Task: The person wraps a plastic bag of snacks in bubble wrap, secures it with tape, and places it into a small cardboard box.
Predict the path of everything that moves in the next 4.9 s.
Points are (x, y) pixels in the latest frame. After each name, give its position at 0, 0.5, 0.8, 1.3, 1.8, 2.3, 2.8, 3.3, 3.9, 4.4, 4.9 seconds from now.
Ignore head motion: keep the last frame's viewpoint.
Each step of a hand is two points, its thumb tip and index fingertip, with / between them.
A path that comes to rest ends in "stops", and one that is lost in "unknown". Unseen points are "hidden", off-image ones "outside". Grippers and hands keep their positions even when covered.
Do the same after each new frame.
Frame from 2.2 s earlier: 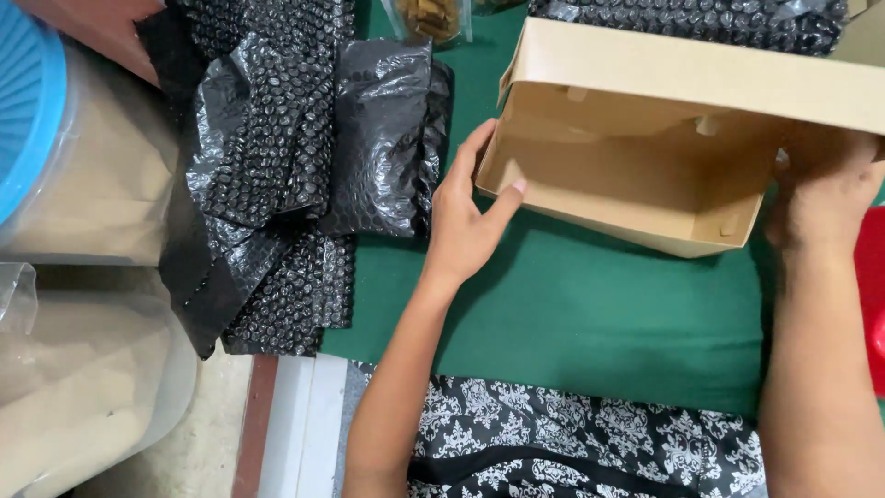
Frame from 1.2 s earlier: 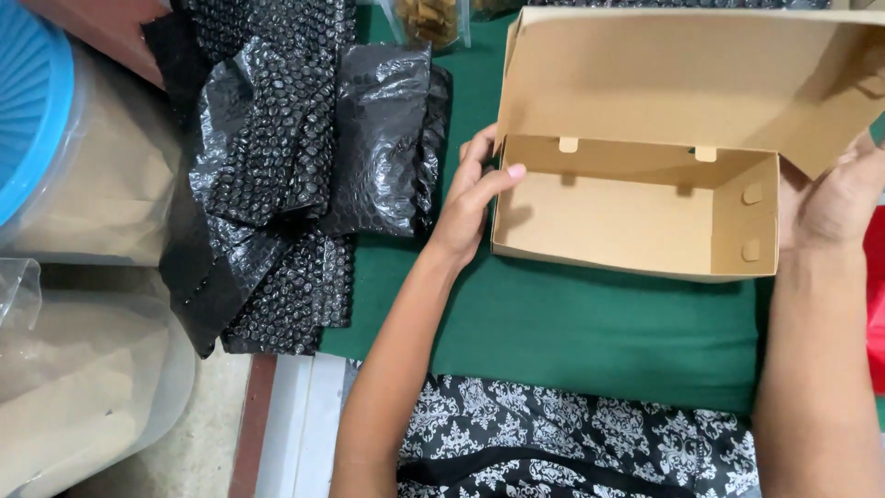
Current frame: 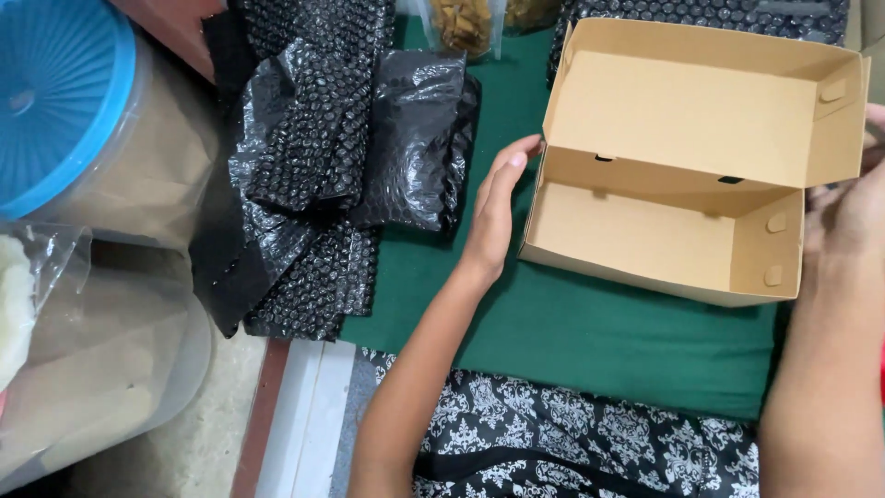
larger black bubble-wrapped packet: (412, 141) (412, 141) (412, 141) (415, 142) (417, 152) (655, 134) (722, 243) (680, 268) (642, 277) (629, 272) (638, 232)
left hand: (517, 160)/(539, 141) (398, 247)/(400, 242) (378, 215)/(375, 224) (389, 206)/(378, 210) (388, 261)/(364, 238) (489, 157)/(475, 111) (585, 192)/(565, 192) (575, 216)/(567, 191) (568, 237)/(575, 218) (605, 253)/(570, 228) (611, 229)/(580, 192)
right hand: outside/(865, 118) (750, 165)/(770, 165) (443, 218)/(454, 173) (391, 201)/(411, 129) (416, 167)/(481, 68) (719, 162)/(802, 90) (760, 274)/(834, 220) (718, 294)/(758, 235) (679, 302)/(689, 272) (615, 360)/(651, 271) (657, 298)/(637, 254)

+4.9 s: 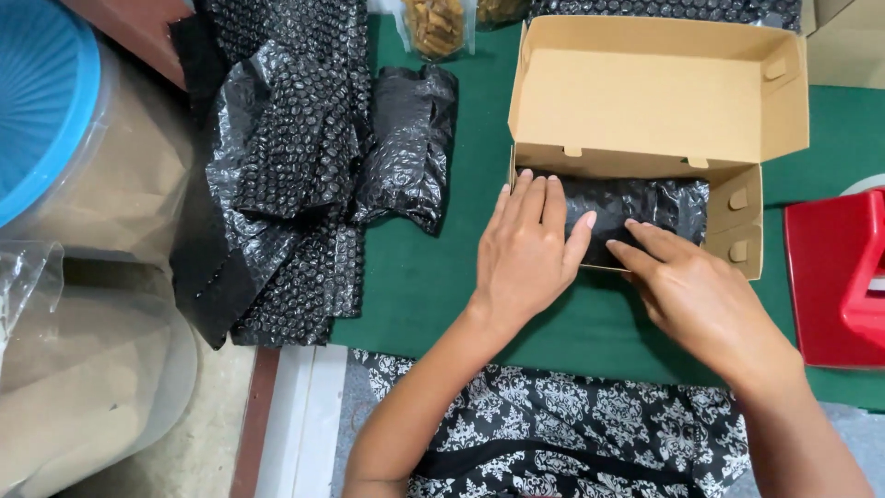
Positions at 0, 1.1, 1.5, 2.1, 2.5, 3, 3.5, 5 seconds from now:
smaller black bubble-wrapped packet: (409, 148) (409, 148) (405, 143) (416, 138) (478, 129) (661, 160) (659, 243) (631, 218)
left hand: (589, 217)/(557, 183) (389, 223)/(369, 195) (407, 213)/(361, 179) (401, 211)/(377, 191) (451, 188)/(406, 124) (649, 211)/(606, 125) (585, 190)/(560, 148) (579, 241)/(557, 207)
right hand: (638, 282)/(616, 241) (457, 237)/(451, 181) (393, 199)/(414, 145) (422, 201)/(424, 152) (489, 236)/(509, 178) (700, 219)/(754, 143) (715, 230)/(659, 178) (694, 270)/(692, 248)

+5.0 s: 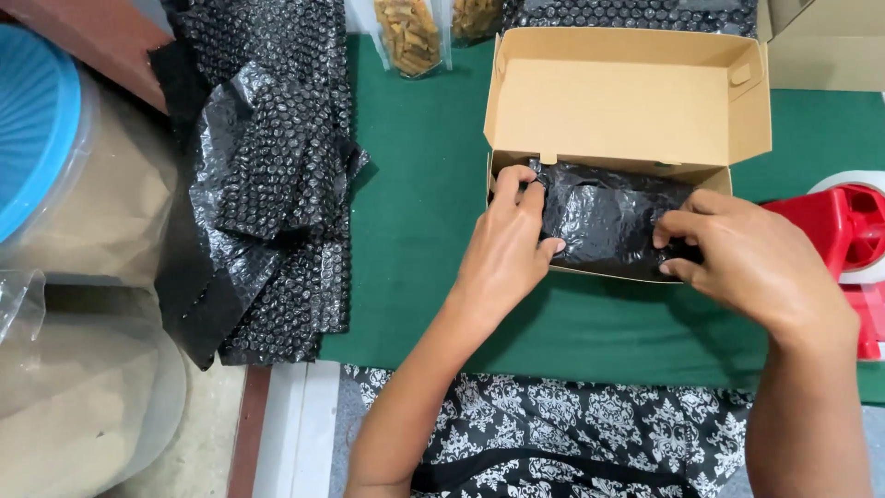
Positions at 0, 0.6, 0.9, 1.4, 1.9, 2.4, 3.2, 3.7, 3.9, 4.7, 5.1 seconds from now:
small kraft cardboard box: (619, 156) (619, 156) (619, 156) (619, 156) (619, 156) (619, 156) (621, 160) (634, 189) (631, 207) (626, 220) (620, 219)
left hand: (558, 245)/(536, 213) (542, 243)/(535, 199) (563, 241)/(559, 226) (584, 241)/(574, 223) (594, 261)/(575, 235) (476, 180)/(473, 147) (526, 191)/(521, 144) (487, 168)/(483, 145) (478, 182)/(488, 149) (492, 222)/(520, 169) (535, 259)/(528, 177)
right hand: (671, 269)/(668, 248) (576, 293)/(576, 219) (566, 317)/(560, 225) (614, 311)/(616, 226) (618, 306)/(618, 233) (650, 274)/(654, 225) (673, 195)/(696, 146) (740, 178)/(758, 164) (740, 184)/(728, 161) (747, 287)/(750, 221) (685, 290)/(726, 221)

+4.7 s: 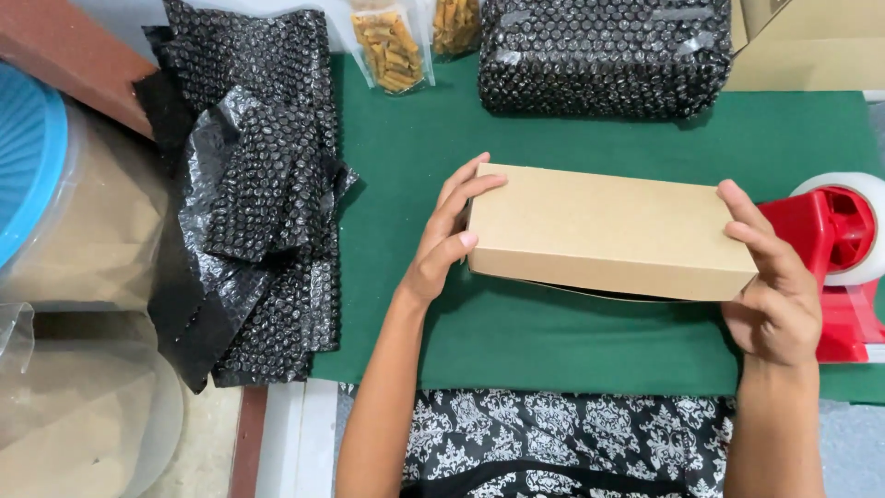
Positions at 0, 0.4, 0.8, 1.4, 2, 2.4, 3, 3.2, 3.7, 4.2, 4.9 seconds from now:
small kraft cardboard box: (608, 232) (605, 231) (599, 224) (592, 229) (589, 228) (595, 228) (591, 226) (598, 226) (591, 227) (593, 225) (624, 186)
left hand: (474, 240)/(502, 185) (521, 273)/(510, 193) (533, 266)/(530, 233) (519, 274)/(524, 242) (542, 277)/(540, 228) (582, 249)/(532, 186) (528, 274)/(518, 159) (527, 279)/(523, 162) (576, 280)/(601, 224) (573, 272)/(575, 227) (539, 231)/(493, 160)
right hand: (733, 295)/(733, 229) (673, 299)/(709, 230) (668, 281)/(688, 246) (654, 289)/(675, 257) (612, 288)/(599, 229) (618, 209)/(641, 189) (640, 296)/(657, 193) (640, 294)/(655, 201) (660, 283)/(665, 247) (669, 278)/(685, 233) (707, 249)/(760, 180)

